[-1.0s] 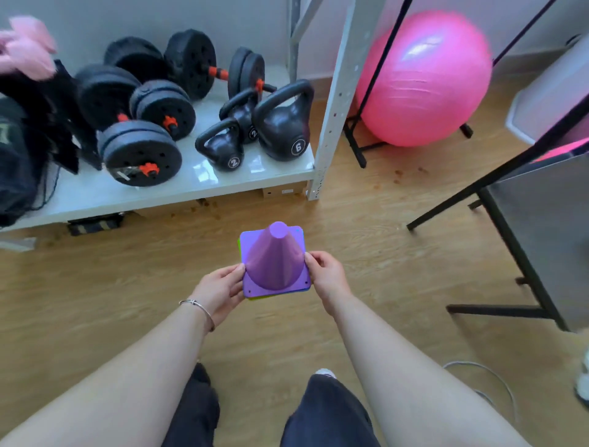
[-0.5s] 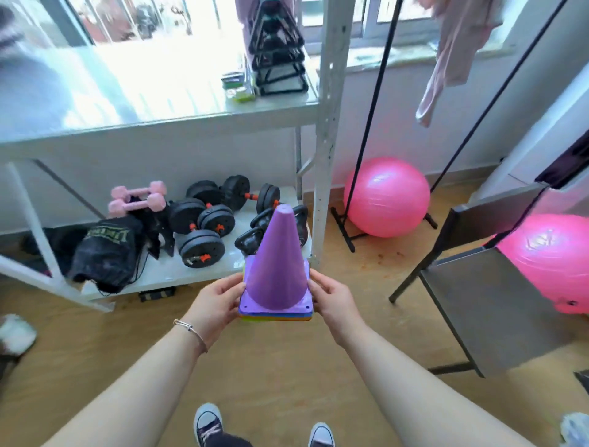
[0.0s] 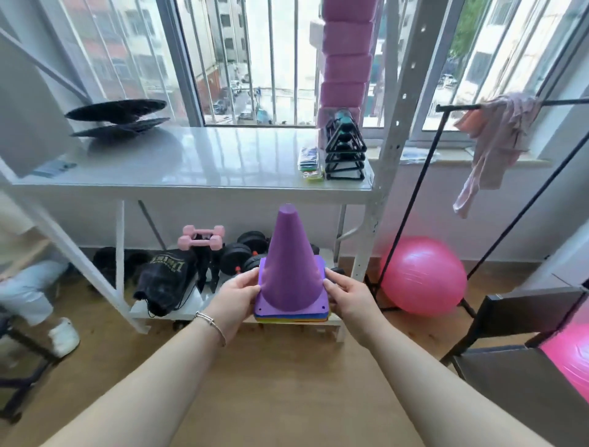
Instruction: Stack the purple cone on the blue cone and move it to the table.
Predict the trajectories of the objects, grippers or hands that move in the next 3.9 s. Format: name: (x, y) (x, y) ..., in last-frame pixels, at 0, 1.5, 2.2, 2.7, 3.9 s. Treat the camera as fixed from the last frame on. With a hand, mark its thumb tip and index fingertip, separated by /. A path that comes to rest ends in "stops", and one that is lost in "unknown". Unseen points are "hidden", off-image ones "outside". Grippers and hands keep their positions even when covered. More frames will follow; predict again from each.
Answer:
stack of cones with purple cone on top: (291, 271) (249, 158) (239, 145) (245, 139) (257, 124)
left hand: (261, 293)/(273, 272) (226, 172)/(234, 163) (217, 157)/(226, 154) (229, 154)/(232, 156) (241, 136)/(245, 137)
right hand: (324, 284)/(320, 272) (273, 172)/(261, 171) (255, 164)/(253, 169) (262, 157)/(262, 153) (274, 137)/(272, 137)

